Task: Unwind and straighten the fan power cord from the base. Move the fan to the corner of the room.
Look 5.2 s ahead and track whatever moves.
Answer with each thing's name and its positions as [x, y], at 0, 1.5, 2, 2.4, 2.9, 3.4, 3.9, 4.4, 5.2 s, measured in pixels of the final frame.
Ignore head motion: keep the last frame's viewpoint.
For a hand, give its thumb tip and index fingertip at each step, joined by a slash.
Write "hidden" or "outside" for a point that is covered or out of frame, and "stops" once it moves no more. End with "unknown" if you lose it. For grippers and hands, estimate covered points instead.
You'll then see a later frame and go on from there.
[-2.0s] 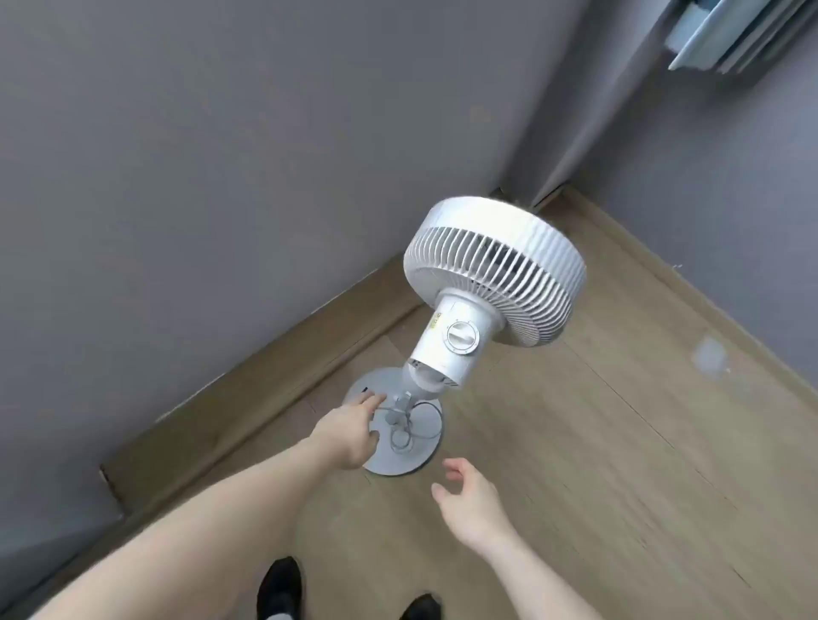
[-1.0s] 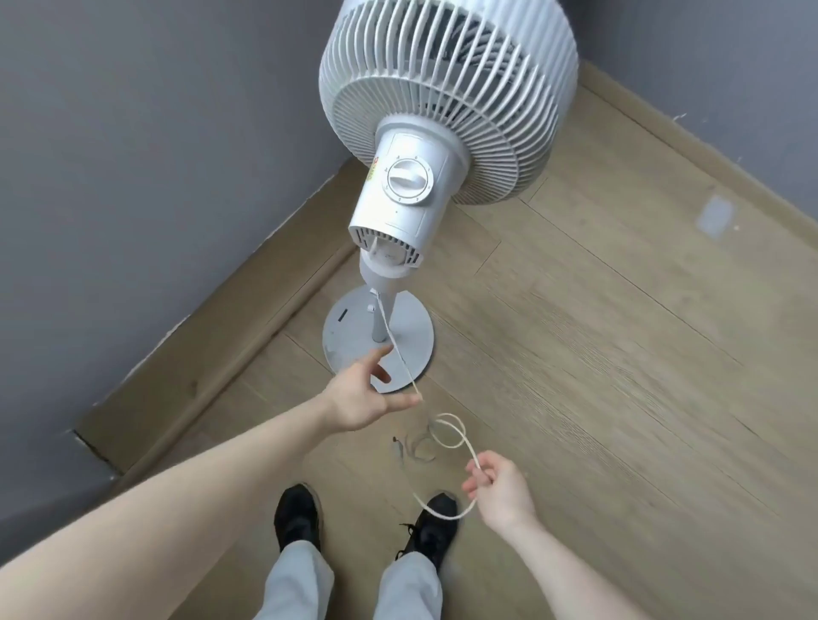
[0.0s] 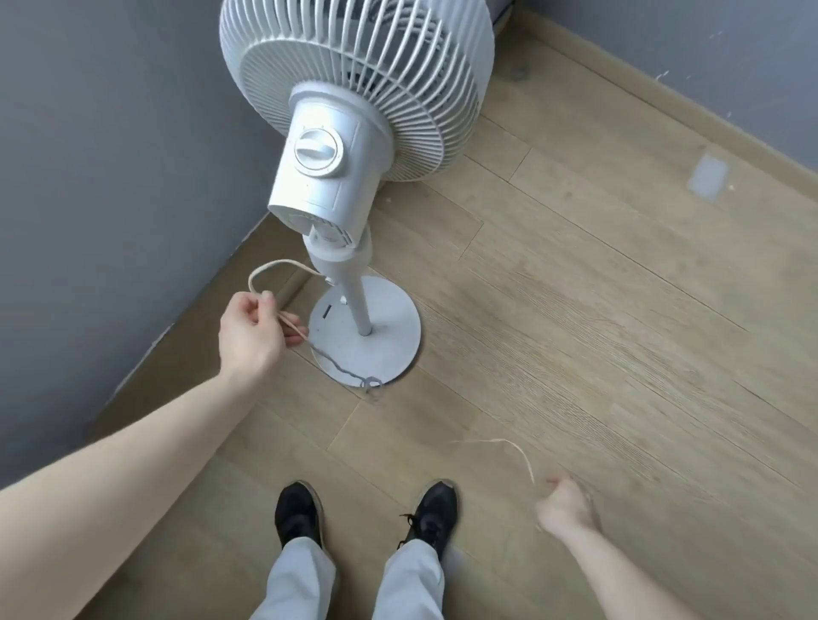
white pedestal fan: [332, 228] [332, 228] [332, 228] [332, 228] [354, 274] [361, 279] [376, 279] [408, 272] [402, 278]
white power cord: [372, 385] [437, 419] [323, 375] [323, 375] [417, 344] [352, 354] [362, 373] stops
left hand: [260, 292]/[272, 308] [288, 307]/[287, 325] [298, 336]/[308, 339] [313, 340]/[304, 331] [340, 335]/[317, 304] [344, 343]/[317, 308] [352, 349]/[328, 336] [356, 334]/[340, 321] [369, 329]/[345, 313]
right hand: [541, 505]/[547, 486] [524, 426]/[520, 422] [406, 414]/[402, 410] [353, 361]/[369, 336] [461, 325]/[467, 331] [415, 331]/[423, 322] [389, 339]/[425, 337] [438, 323]/[441, 337] [433, 357]/[434, 357]

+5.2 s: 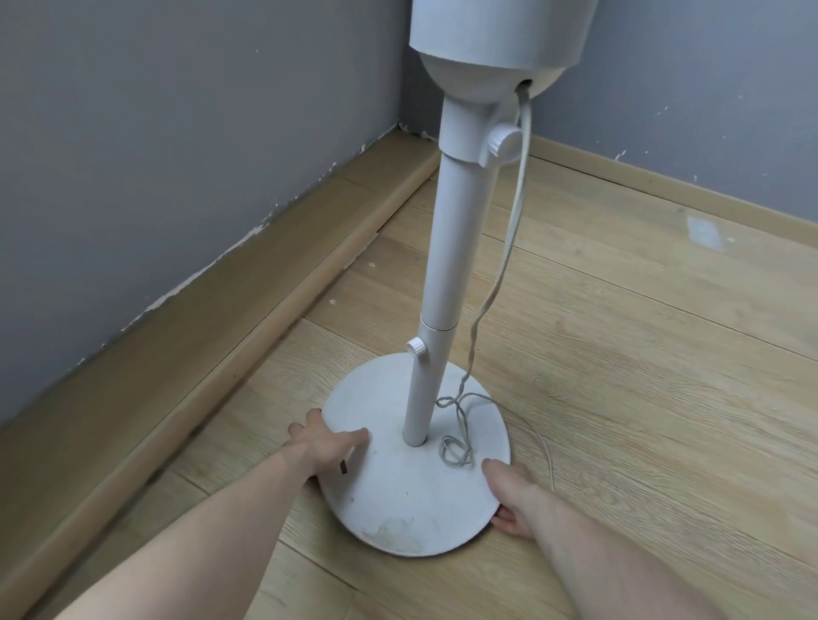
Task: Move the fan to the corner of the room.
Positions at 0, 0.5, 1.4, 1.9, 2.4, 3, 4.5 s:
white pedestal fan: [450, 262] [439, 226] [470, 133] hidden hidden hidden hidden
left hand: [365, 432]/[317, 415] [373, 400]/[335, 416] [398, 361]/[369, 371] unknown
right hand: [486, 469]/[484, 472] [514, 423]/[520, 441] [558, 369]/[561, 382] unknown

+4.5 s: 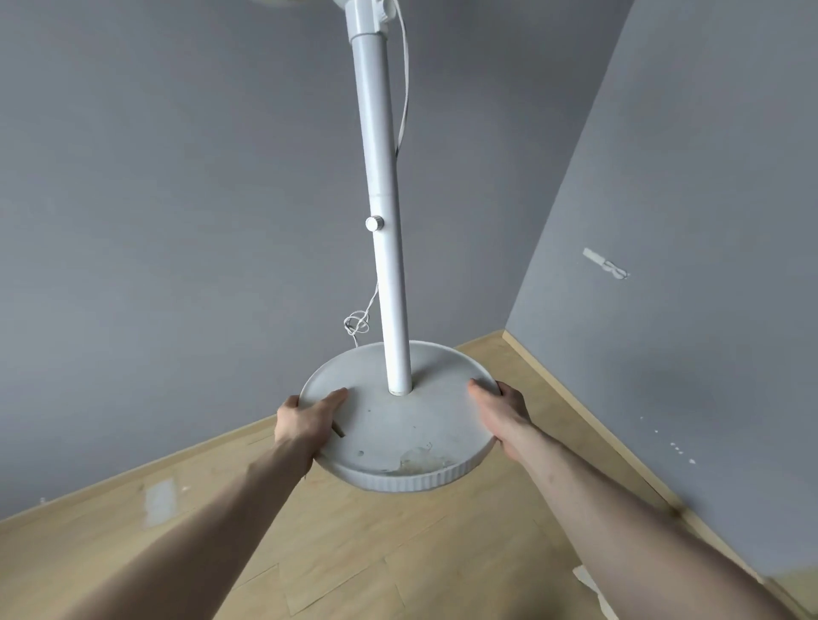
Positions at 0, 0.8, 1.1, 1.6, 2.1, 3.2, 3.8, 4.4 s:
white pedestal fan: [383, 198] [467, 179] [467, 177] [469, 183] [475, 200] [460, 281] [455, 326] [457, 346]
left hand: [345, 386]/[323, 400] [473, 319]/[454, 335] [475, 300]/[457, 316] [486, 292]/[472, 305] [513, 293]/[500, 308] [502, 335]/[497, 348] [486, 375]/[480, 385] [487, 393]/[481, 403]
right hand: [472, 380]/[476, 387] [554, 297]/[549, 306] [547, 283]/[544, 291] [546, 272]/[543, 279] [558, 264]/[554, 271] [527, 306]/[523, 306] [506, 349]/[505, 349] [506, 366]/[505, 368]

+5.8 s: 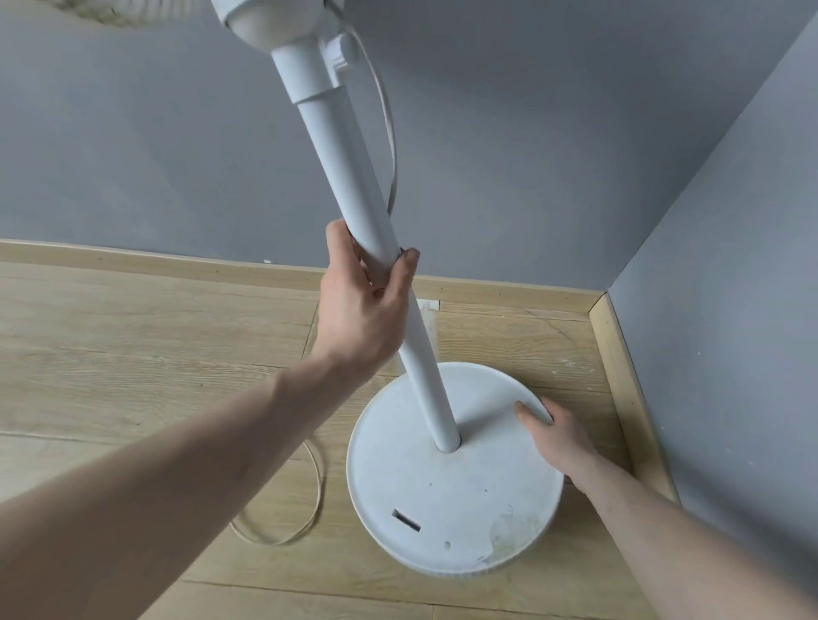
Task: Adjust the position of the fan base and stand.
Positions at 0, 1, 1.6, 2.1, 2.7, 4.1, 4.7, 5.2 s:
white pedestal fan: [377, 243] [475, 244] [528, 247] [540, 223] [578, 187] [603, 179] [756, 175] [717, 198]
left hand: [409, 249]/[374, 247] [520, 296]/[477, 285] [563, 341]/[520, 312] [567, 327]/[514, 310] [580, 428]/[491, 283] [618, 252]/[570, 221] [766, 262]/[702, 226] [626, 277]/[623, 177]
right hand: [517, 401]/[516, 404] [564, 464]/[571, 469] [554, 496]/[559, 489] [558, 444]/[570, 419] [646, 528]/[672, 397] [773, 502]/[776, 415] [788, 495]/[783, 415] [728, 416]/[737, 351]

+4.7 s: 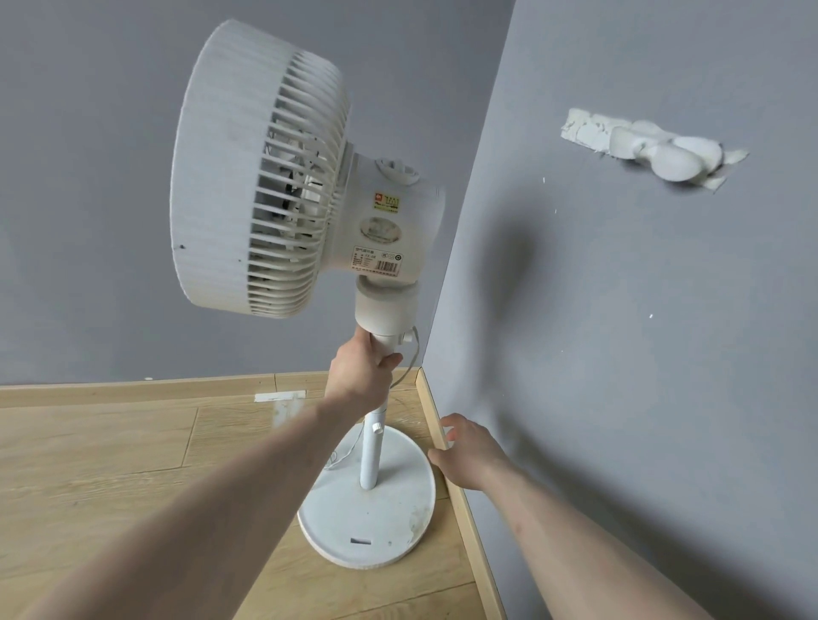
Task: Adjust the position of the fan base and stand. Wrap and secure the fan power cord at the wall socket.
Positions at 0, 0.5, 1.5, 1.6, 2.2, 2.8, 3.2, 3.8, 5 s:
white pedestal fan: [383, 326] [374, 334] [374, 334] [374, 334] [374, 334] [374, 334] [374, 334] [374, 334] [382, 348]
white power cord: [341, 455] [341, 455] [340, 448] [344, 446] [331, 449] [346, 425] [392, 398] [401, 438] [494, 545]
left hand: [394, 355]/[377, 343] [346, 366]/[345, 327] [310, 463]/[331, 456] [315, 473]/[338, 463] [324, 486]/[345, 463] [316, 462]/[341, 437] [332, 433]/[350, 399] [257, 289]/[117, 191] [312, 254]/[193, 171]
right hand: [433, 446]/[442, 415] [402, 416]/[414, 389] [389, 398]/[380, 381] [387, 399]/[374, 379] [384, 408]/[371, 376] [395, 388]/[391, 354] [431, 374]/[439, 347] [455, 364]/[443, 327] [509, 389]/[529, 436]

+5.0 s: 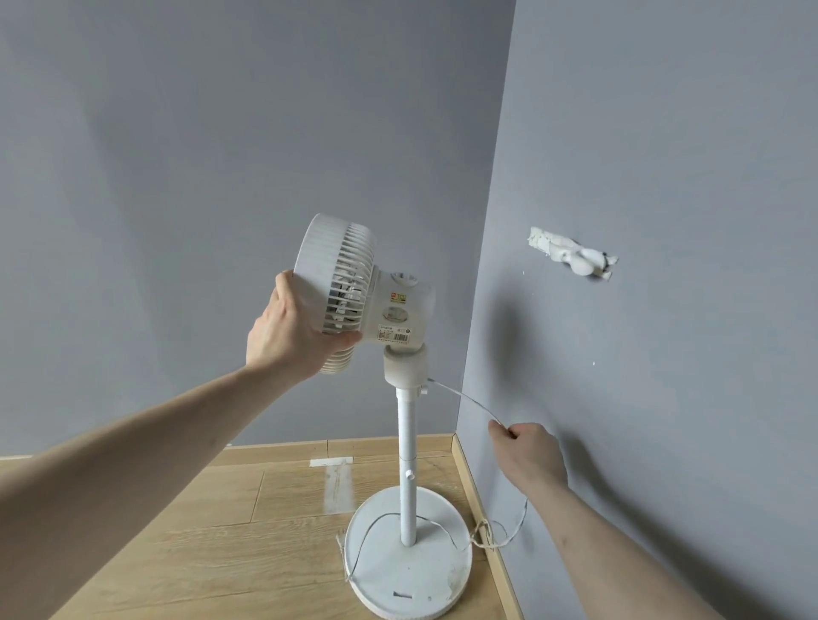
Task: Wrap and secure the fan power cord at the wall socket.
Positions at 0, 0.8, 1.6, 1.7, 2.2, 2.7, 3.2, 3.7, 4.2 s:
white power cord: [488, 533] [569, 389] [596, 284] [591, 287] [527, 339] [467, 319] [527, 325] [514, 323] [483, 312]
left hand: [360, 333]/[300, 294] [351, 337]/[302, 313] [407, 271]/[370, 213] [465, 266]/[454, 206] [505, 218]/[509, 240] [509, 209]/[501, 214] [467, 223]/[433, 232] [437, 161]/[411, 187] [545, 181]/[508, 202]
right hand: [500, 424]/[515, 457] [563, 281]/[572, 264] [586, 183]/[571, 164] [572, 189]/[558, 175] [545, 274]/[546, 266] [489, 332]/[473, 331] [569, 359]/[553, 366] [612, 482]/[590, 485] [509, 298]/[515, 265]

